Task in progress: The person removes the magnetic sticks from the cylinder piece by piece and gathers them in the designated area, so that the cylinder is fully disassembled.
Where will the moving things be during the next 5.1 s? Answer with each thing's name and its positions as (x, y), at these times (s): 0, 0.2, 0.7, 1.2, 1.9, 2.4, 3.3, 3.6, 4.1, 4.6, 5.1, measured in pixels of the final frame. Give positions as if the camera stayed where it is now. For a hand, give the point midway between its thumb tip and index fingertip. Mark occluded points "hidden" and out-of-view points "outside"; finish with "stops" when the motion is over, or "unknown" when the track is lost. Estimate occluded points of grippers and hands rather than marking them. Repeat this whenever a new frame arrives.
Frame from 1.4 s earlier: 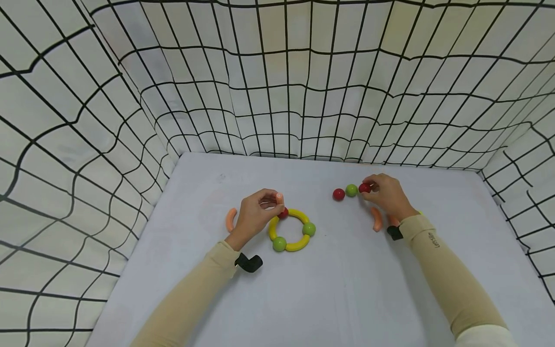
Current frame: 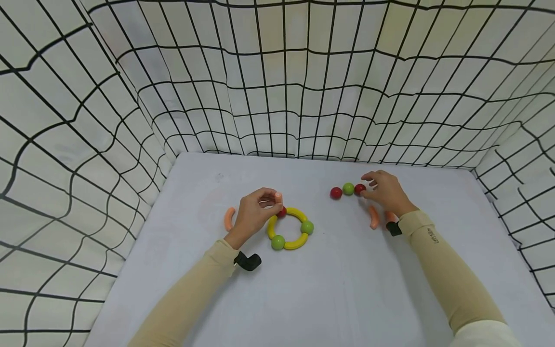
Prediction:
straight orange stick: (278, 200) (279, 200) (280, 202) (281, 205) (280, 206) (279, 205) (278, 204) (277, 194) (266, 193) (238, 193) (217, 203)
left hand: (270, 201) (270, 201) (272, 204) (273, 206) (272, 208) (271, 206) (271, 205) (267, 194) (257, 192) (229, 187) (211, 195)
right hand: (350, 186) (349, 184) (323, 186) (287, 203) (273, 217) stops

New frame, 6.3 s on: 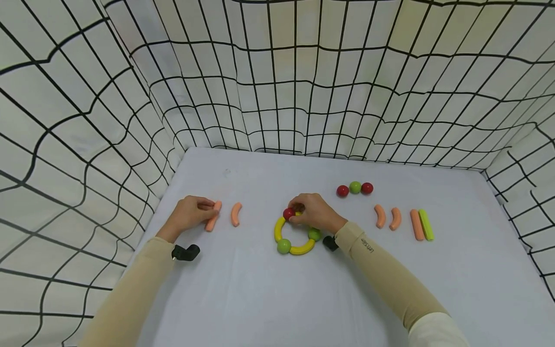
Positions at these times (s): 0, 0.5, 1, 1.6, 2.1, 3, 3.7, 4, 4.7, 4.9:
green ball: (284, 246) (284, 246) (284, 246) (284, 246) (284, 246) (286, 247) (290, 250) stops
left hand: (207, 207) (201, 206) (210, 204) (235, 214) (252, 228) (276, 247) (281, 249) stops
right hand: (279, 215) (278, 215) (279, 214) (283, 221) (281, 242) (286, 252) (292, 251) stops

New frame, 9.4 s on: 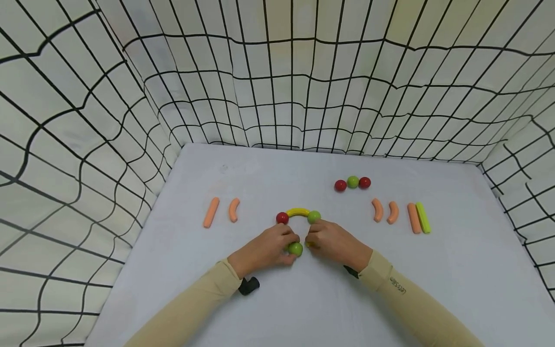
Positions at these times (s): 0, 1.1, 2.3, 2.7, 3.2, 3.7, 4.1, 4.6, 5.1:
green ball: (296, 250) (296, 253) (296, 255) (300, 252) (316, 233) (323, 215) (321, 204) stops
curved yellow stick: (309, 245) (311, 245) (315, 229) (313, 235) (311, 242) (313, 237) stops
right hand: (298, 245) (298, 248) (287, 254) (290, 252) (304, 234) (312, 216) (310, 204) (308, 200) (308, 199)

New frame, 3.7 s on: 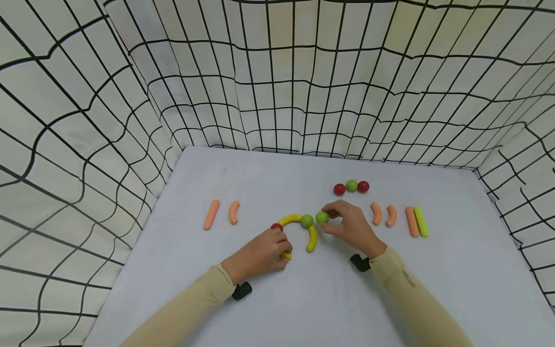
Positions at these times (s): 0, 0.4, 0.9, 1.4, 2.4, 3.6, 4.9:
red ball: (277, 228) (277, 229) (276, 229) (277, 229) (277, 229) (277, 233) (281, 247)
green ball: (323, 218) (321, 206) stops
green ball: (307, 221) (307, 221) (307, 221) (307, 221) (307, 221) (306, 221) (296, 218)
curved yellow stick: (313, 239) (313, 239) (313, 239) (313, 239) (313, 239) (314, 231) (311, 227)
left hand: (278, 255) (278, 256) (278, 255) (278, 255) (279, 255) (267, 234) (273, 246)
right hand: (311, 218) (309, 207) (307, 203) (307, 202) (312, 207) (270, 252) (281, 258)

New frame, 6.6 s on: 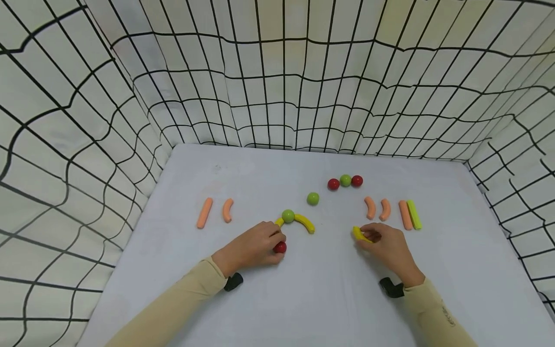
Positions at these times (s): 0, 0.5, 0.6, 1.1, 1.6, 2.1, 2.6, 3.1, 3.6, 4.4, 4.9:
red ball: (280, 248) (283, 249) (283, 249) (286, 250) (285, 249) (285, 250) (287, 249) (295, 251) (301, 251) (303, 251) (306, 249)
curved yellow stick: (361, 236) (381, 235) (385, 235) (391, 237) (391, 242) stops
curved yellow stick: (279, 223) (280, 223) (281, 223) (282, 224) (281, 224) (279, 231) (281, 232) (285, 243) (290, 249) (291, 252) (294, 253)
curved yellow stick: (306, 223) (306, 221) (307, 221) (307, 220) (307, 220) (307, 220) (307, 219) (306, 218) (299, 216) (290, 218) (288, 218)
right hand: (348, 237) (368, 236) (371, 237) (376, 239) (377, 233) (350, 233) (314, 235) (294, 241) (288, 247) (290, 250) (293, 247)

